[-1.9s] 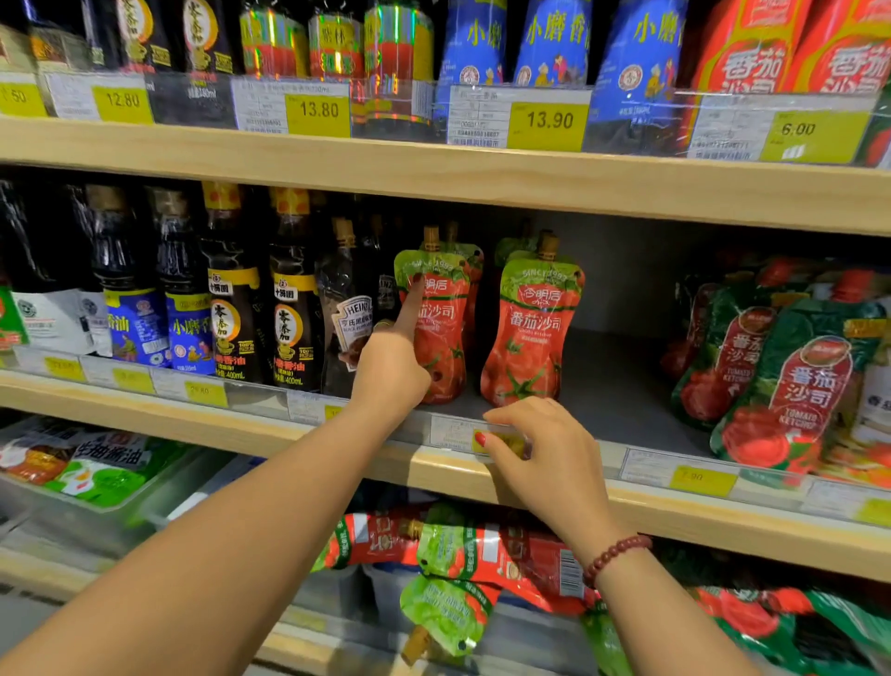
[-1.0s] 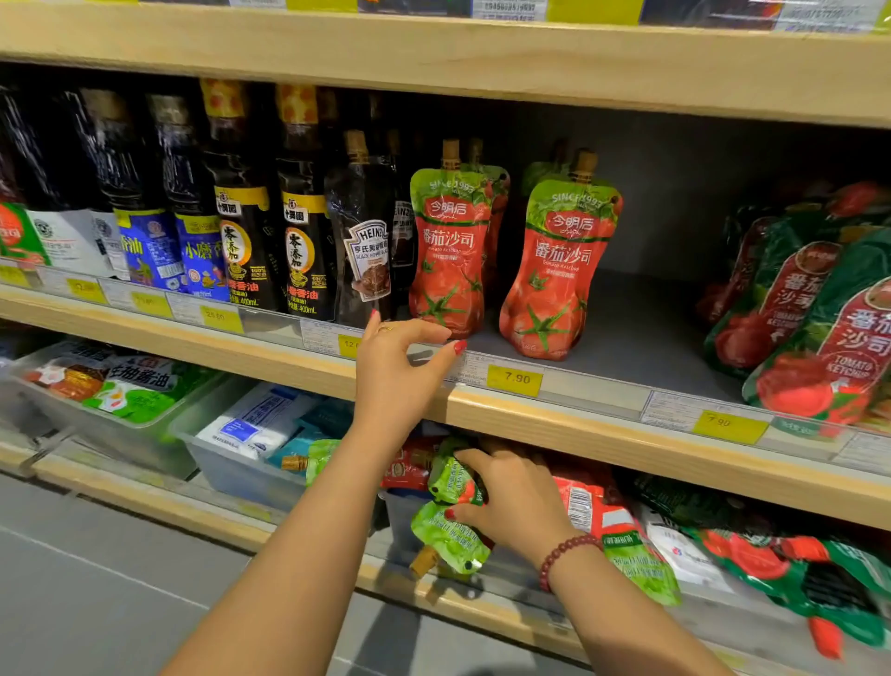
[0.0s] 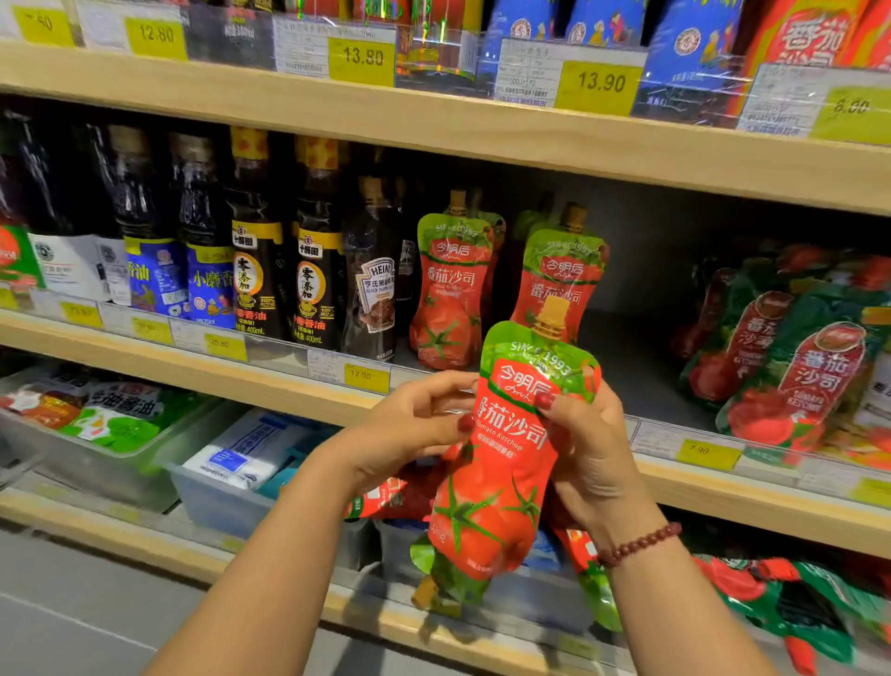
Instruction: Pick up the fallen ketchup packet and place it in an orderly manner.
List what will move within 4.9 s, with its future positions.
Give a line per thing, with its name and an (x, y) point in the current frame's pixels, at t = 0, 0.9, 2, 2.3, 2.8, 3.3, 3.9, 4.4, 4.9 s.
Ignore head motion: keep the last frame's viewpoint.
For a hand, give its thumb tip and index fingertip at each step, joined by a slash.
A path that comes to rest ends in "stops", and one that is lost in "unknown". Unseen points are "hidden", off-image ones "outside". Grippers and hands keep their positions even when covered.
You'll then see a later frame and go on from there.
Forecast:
red ketchup pouch with light green top: (504, 449) (490, 367) (440, 304) (439, 301) stops
red ketchup pouch with light green top: (452, 577) (452, 577) (452, 577) (452, 577) (452, 577) (452, 577) (475, 537) (488, 503) (530, 387)
left hand: (490, 424)/(498, 386) (496, 414)/(492, 376) (432, 406)/(418, 364) (426, 402)/(417, 364) (423, 399)/(417, 366) (415, 388)/(420, 378) (428, 408)/(437, 401) (462, 381)/(471, 371) (520, 456)/(514, 384)
right hand: (523, 407)/(521, 359) (489, 383)/(491, 352) (439, 311)/(439, 305) (421, 339)/(440, 313) (414, 349)/(438, 312) (454, 443)/(451, 409) (459, 579)/(428, 532) (507, 488)/(486, 466) (546, 324)/(550, 307)

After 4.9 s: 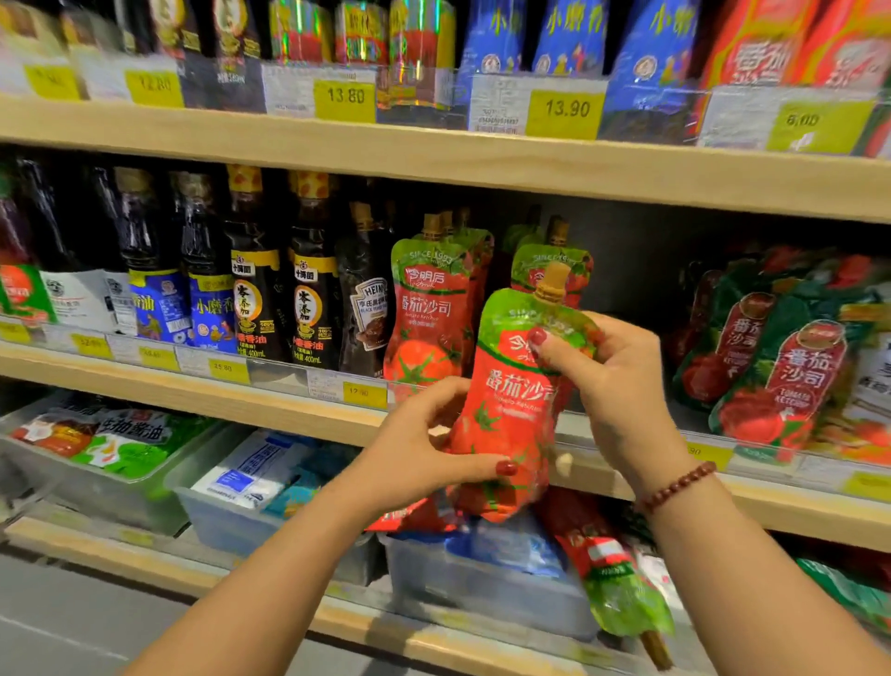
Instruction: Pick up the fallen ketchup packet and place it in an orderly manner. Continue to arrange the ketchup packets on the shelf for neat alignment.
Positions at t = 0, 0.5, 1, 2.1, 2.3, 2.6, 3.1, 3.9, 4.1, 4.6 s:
red ketchup pouch with light green top: (515, 397) (504, 333) (540, 297) (546, 328) (542, 326) (541, 327) (534, 315) stops
red ketchup pouch with light green top: (415, 516) (415, 516) (415, 516) (415, 516) (415, 516) (415, 516) (415, 516) (389, 508) (389, 509) (397, 517)
left hand: (511, 464)/(504, 394) (505, 388)/(495, 341) (543, 339)/(524, 303) (523, 380)/(532, 295) (521, 376)/(524, 300) (521, 375)/(521, 295) (421, 383)/(423, 360) (387, 395)/(376, 377) stops
right hand: (530, 336)/(531, 320) (621, 320)/(592, 314) (556, 413)/(561, 416) (558, 410)/(559, 414) (558, 411)/(559, 414) (556, 414)/(559, 415) (512, 421)/(516, 404) (352, 541)/(369, 477) (351, 533)/(366, 477) (389, 523)/(375, 501)

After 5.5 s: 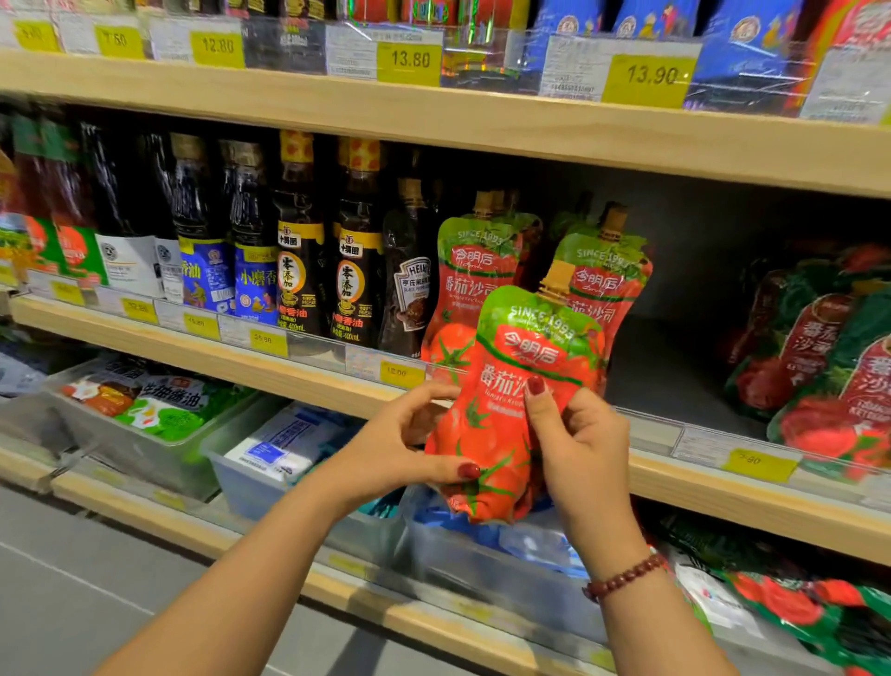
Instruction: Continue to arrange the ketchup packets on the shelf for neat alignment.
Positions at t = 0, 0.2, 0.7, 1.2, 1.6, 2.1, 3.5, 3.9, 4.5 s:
red ketchup pouch with light green top: (512, 404) (525, 393) (539, 346) (506, 255) (473, 276) (466, 286) (473, 296) stops
left hand: (474, 468)/(474, 400) (494, 458)/(496, 413) (501, 412)/(502, 372) (448, 385)/(437, 359) (432, 371)/(431, 365) (439, 375)/(434, 357) (468, 344)/(452, 274) (455, 344)/(441, 282) (566, 398)/(560, 379)
right hand: (530, 385)/(528, 424) (543, 367)/(527, 394) (505, 388)/(523, 354) (474, 291)/(493, 268) (452, 306)/(469, 289) (448, 314)/(469, 305) (473, 336)/(487, 329) (484, 343)/(496, 317) (698, 549)/(692, 528)

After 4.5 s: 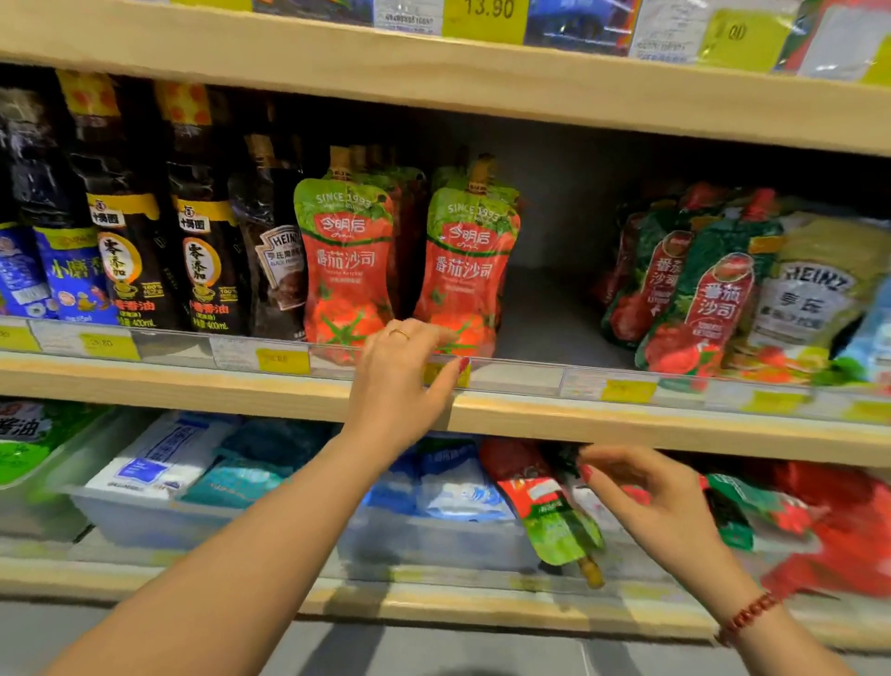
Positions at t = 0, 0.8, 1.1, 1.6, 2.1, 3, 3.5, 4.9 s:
red ketchup pouch with light green top: (539, 499) (546, 482) (558, 468) (558, 379) (484, 292) (472, 258) (475, 280) (467, 276)
left hand: (459, 360)/(451, 342) (465, 371)/(453, 357) (506, 411)/(497, 380) (547, 418)/(547, 375) (481, 327)/(479, 292) (481, 278)/(465, 243) (475, 307)/(458, 276) (506, 337)/(493, 321)
right hand: (586, 476)/(578, 460) (585, 521)/(548, 476) (574, 435)/(578, 428) (555, 281)/(583, 289) (567, 297)/(558, 311) (494, 377)/(530, 387) (496, 377)/(530, 386) (593, 386)/(605, 370)

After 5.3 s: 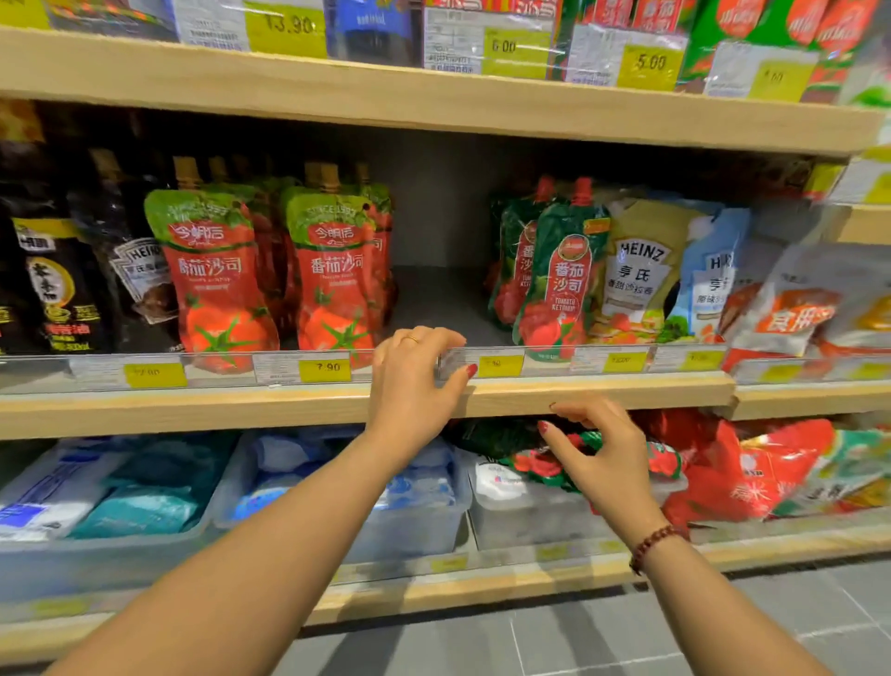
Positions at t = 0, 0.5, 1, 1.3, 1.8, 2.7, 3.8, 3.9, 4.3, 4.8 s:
dark green ketchup pouch with red cap: (640, 454) (630, 455) (615, 466) (639, 445) (570, 367) (472, 238) (469, 259) stops
left hand: (474, 363)/(465, 343) (474, 362)/(471, 346) (477, 359)/(471, 348) (488, 362)/(481, 326) (558, 412)/(552, 350) (476, 298)/(456, 253) (468, 308)/(446, 274) (464, 310)/(443, 273) (452, 305)/(416, 271) (483, 345)/(479, 325)
right hand: (544, 426)/(551, 414) (541, 465)/(557, 437) (593, 448)/(592, 427) (650, 401)/(644, 392) (613, 244)/(590, 254) (515, 357)/(521, 348) (493, 350)/(521, 350) (495, 349)/(522, 350) (497, 352)/(519, 349) (544, 420)/(556, 401)

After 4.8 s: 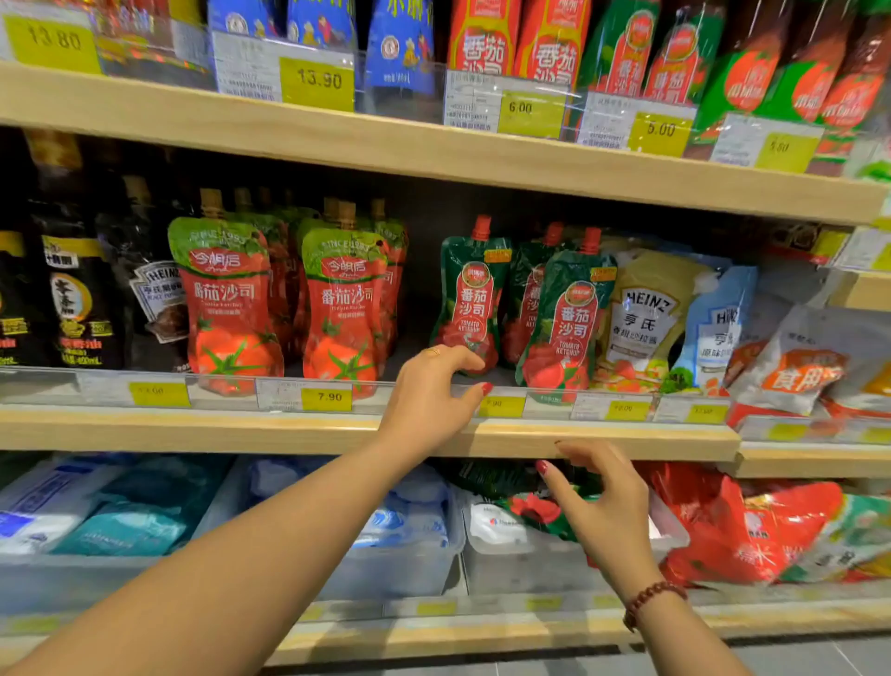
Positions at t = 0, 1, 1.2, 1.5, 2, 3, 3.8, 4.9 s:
dark green ketchup pouch with red cap: (515, 495) (528, 500) (550, 502) (561, 442) (515, 333) (475, 306) (480, 314) (479, 305)
left hand: (484, 385)/(482, 364) (478, 391)/(477, 379) (496, 356)/(499, 353) (466, 335)/(489, 349) (518, 375)/(508, 351) (468, 340)/(455, 309) (461, 383)/(459, 337) (513, 387)/(511, 371)
right hand: (542, 466)/(555, 448) (553, 515)/(544, 493) (601, 516)/(585, 484) (618, 481)/(593, 453) (547, 389)/(521, 378) (493, 386)/(516, 404) (498, 386)/(520, 404) (523, 392)/(530, 380)

